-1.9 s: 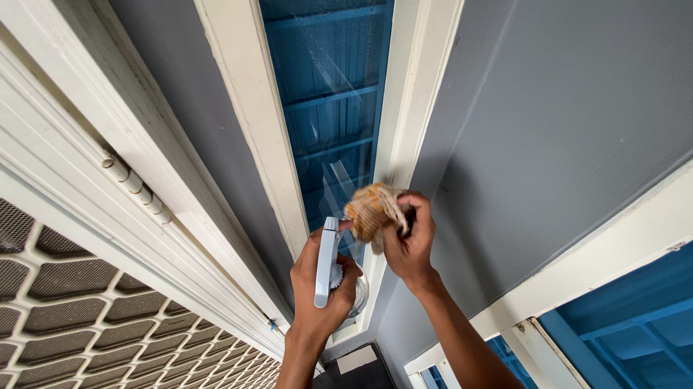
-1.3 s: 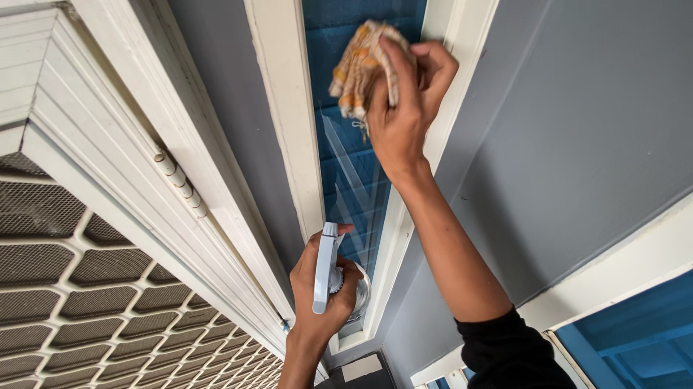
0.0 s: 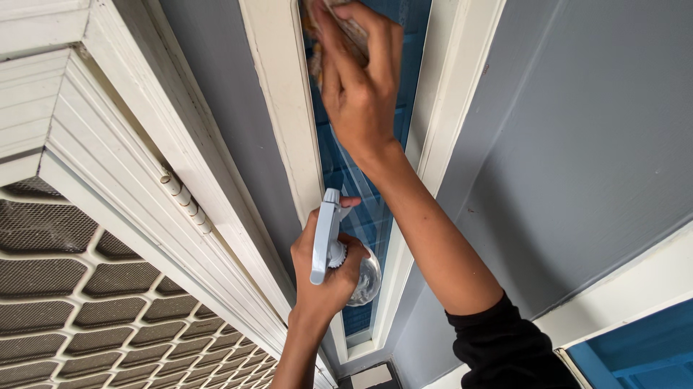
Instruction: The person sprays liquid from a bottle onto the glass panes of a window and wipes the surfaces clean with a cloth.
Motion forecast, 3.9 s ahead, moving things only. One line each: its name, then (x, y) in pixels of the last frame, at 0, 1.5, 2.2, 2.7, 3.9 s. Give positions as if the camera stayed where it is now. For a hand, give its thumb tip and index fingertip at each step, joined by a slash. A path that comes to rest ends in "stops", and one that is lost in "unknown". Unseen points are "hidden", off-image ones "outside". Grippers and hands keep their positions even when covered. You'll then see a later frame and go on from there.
clear spray bottle with grey trigger: (338, 255) (331, 189) (329, 191) (325, 192) (317, 200)
white and orange cloth: (334, 35) (375, 69) (337, 33) (368, 85) (373, 73)
left hand: (352, 247)/(350, 201) (342, 177)/(337, 129) (345, 178)/(333, 135) (341, 181)/(328, 138) (331, 191)/(326, 148)
right hand: (328, 40)/(316, 12) (369, 81)/(372, 41) (330, 41)/outside (362, 106)/(370, 60) (373, 72)/(386, 32)

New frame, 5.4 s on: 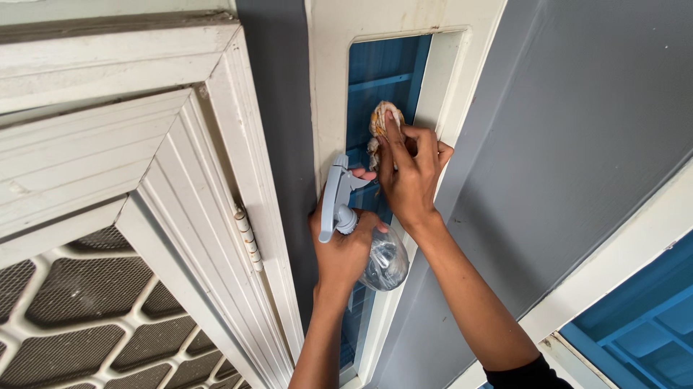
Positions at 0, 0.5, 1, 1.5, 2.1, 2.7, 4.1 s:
clear spray bottle with grey trigger: (353, 227) (351, 227) (354, 225) (353, 223) (382, 234) (387, 254) (389, 295)
white and orange cloth: (382, 130) (399, 84) (366, 74) (397, 106) (414, 111) (398, 221) (411, 263)
left hand: (371, 218)/(361, 172) (364, 216)/(357, 174) (368, 214)/(366, 174) (367, 210)/(361, 172) (396, 232)/(399, 191) (397, 249)/(401, 218) (395, 291)/(394, 264)
right hand: (382, 142)/(388, 114) (413, 66)/(429, 35) (369, 98)/(379, 51) (395, 112)/(416, 80) (417, 106)/(436, 73) (393, 228)/(402, 208) (411, 260)/(417, 242)

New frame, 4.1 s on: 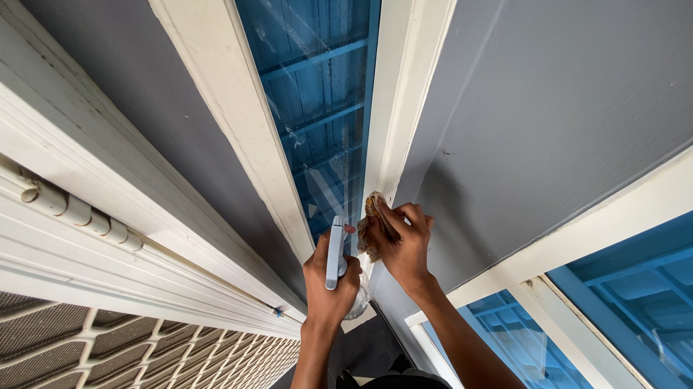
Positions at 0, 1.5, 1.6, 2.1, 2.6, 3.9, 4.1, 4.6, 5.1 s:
clear spray bottle with grey trigger: (341, 266) (316, 261) (317, 260) (312, 258) (311, 249) (316, 242) (315, 244) (315, 242) (320, 242)
white and orange cloth: (372, 225) (306, 140) (295, 109) (285, 89) (274, 46) (332, 66) (288, 50) (319, 107) (353, 113)
left hand: (349, 261)/(347, 230) (330, 248)/(322, 212) (331, 245)/(323, 210) (329, 245)/(318, 208) (325, 235)/(317, 197) (330, 230)/(326, 192) (330, 230)/(319, 191) (328, 227)/(319, 189) (335, 230)/(329, 192)
right hand: (373, 220)/(379, 200) (312, 144)/(299, 127) (305, 118)/(286, 95) (292, 98)/(275, 73) (284, 58)/(261, 28) (337, 44)/outside (294, 71)/(292, 22) (324, 120)/(310, 88) (351, 105)/(381, 70)

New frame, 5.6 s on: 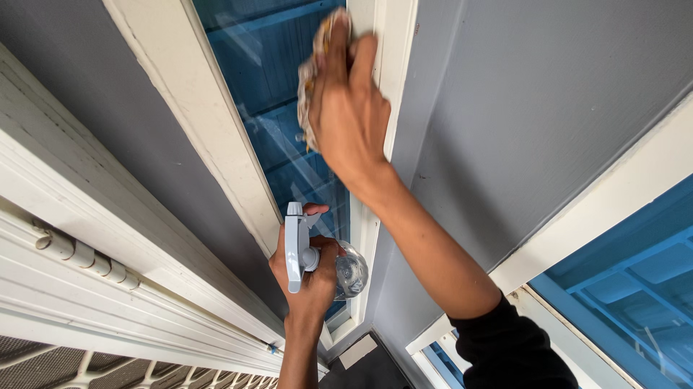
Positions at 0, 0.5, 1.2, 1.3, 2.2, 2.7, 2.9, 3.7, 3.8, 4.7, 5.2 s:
clear spray bottle with grey trigger: (312, 258) (311, 255) (317, 257) (318, 257) (303, 265) (310, 246) (313, 244) (305, 242) stops
white and orange cloth: (318, 76) (308, 166) (333, 142) (338, 166) (331, 147) (317, 115) (319, 142) (324, 160) (326, 162) (330, 153) (335, 142)
left hand: (327, 246)/(318, 210) (327, 244)/(319, 207) (332, 245)/(324, 209) (331, 245)/(324, 209) (318, 250)/(304, 214) (322, 238)/(318, 202) (323, 238)/(322, 202) (311, 238)/(303, 199) (313, 238)/(303, 200) (313, 236)/(304, 194) (315, 240)/(308, 200)
right hand: (326, 68)/(344, 18) (305, 184)/(304, 150) (334, 135)/(346, 107) (340, 164)/(351, 137) (339, 135)/(349, 107) (321, 99)/(328, 65) (323, 145)/(324, 113) (336, 145)/(325, 128) (333, 141)/(329, 134) (340, 138)/(332, 116) (342, 136)/(338, 109)

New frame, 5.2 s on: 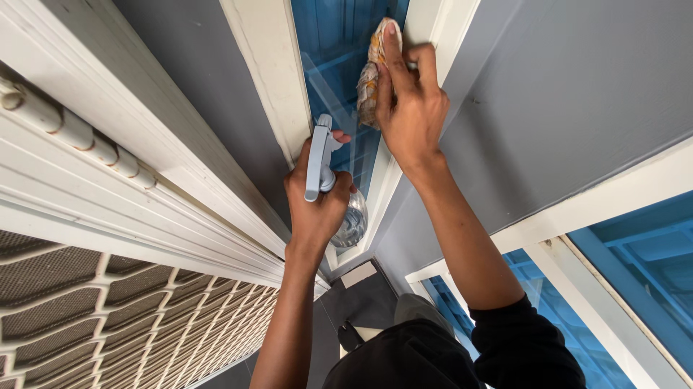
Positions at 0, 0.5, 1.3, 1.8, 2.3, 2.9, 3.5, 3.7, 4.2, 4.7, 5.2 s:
clear spray bottle with grey trigger: (328, 179) (339, 179) (373, 190) (379, 212) (374, 219) (367, 221) (360, 220) (362, 220) (371, 220) (354, 222) (353, 219)
white and orange cloth: (376, 71) (383, 82) (370, 114) (388, 155) (396, 191) (386, 193) (383, 191) (384, 190) (393, 191) (365, 169) (353, 155)
left hand: (339, 179)/(337, 134) (350, 176)/(348, 135) (385, 180)/(377, 147) (392, 200)/(385, 181) (379, 217)/(380, 192) (373, 225)/(364, 195) (366, 219)/(356, 192) (368, 217)/(360, 193) (377, 221)/(374, 195) (363, 214)/(358, 191) (363, 210)/(359, 186)
right hand: (384, 65)/(388, 27) (391, 80)/(396, 41) (371, 122)/(365, 102) (391, 153)/(388, 132) (406, 189)/(404, 165) (395, 184)/(390, 165) (393, 182)/(390, 162) (393, 181)/(391, 161) (399, 182)/(401, 162) (374, 158)/(380, 142) (351, 164)/(345, 148)

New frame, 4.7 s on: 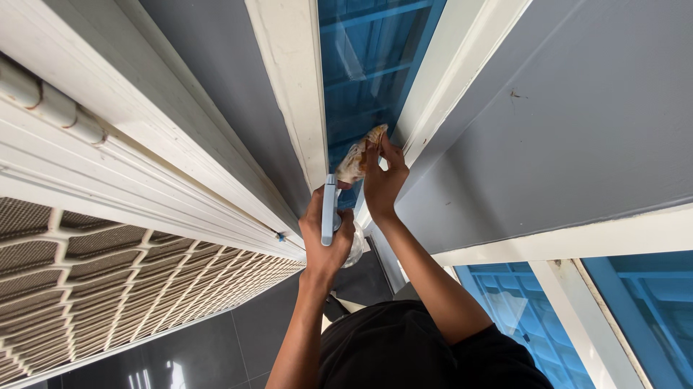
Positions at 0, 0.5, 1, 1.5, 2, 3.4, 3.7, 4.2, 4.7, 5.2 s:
clear spray bottle with grey trigger: (334, 218) (333, 216) (335, 216) (332, 217) (333, 218) (323, 224) (322, 224) (325, 229) (347, 219) (360, 192)
white and orange cloth: (361, 157) (348, 142) (349, 135) (342, 125) (337, 90) (373, 86) (390, 29) (371, 101) outside (408, 93)
left hand: (345, 211)/(343, 186) (346, 207)/(345, 181) (347, 208)/(346, 182) (347, 206)/(343, 178) (346, 206)/(343, 182) (337, 212)/(335, 188) (338, 213)/(338, 187) (342, 217)/(342, 190) (362, 208)/(367, 178) (378, 172)/(375, 139)
right hand: (372, 146)/(381, 130) (345, 151)/(339, 133) (355, 132)/(350, 116) (345, 135)/(331, 118) (344, 99)/(325, 77) (397, 63)/(425, 19) (422, 6)/outside (383, 92)/(394, 51) outside (414, 95)/(415, 53)

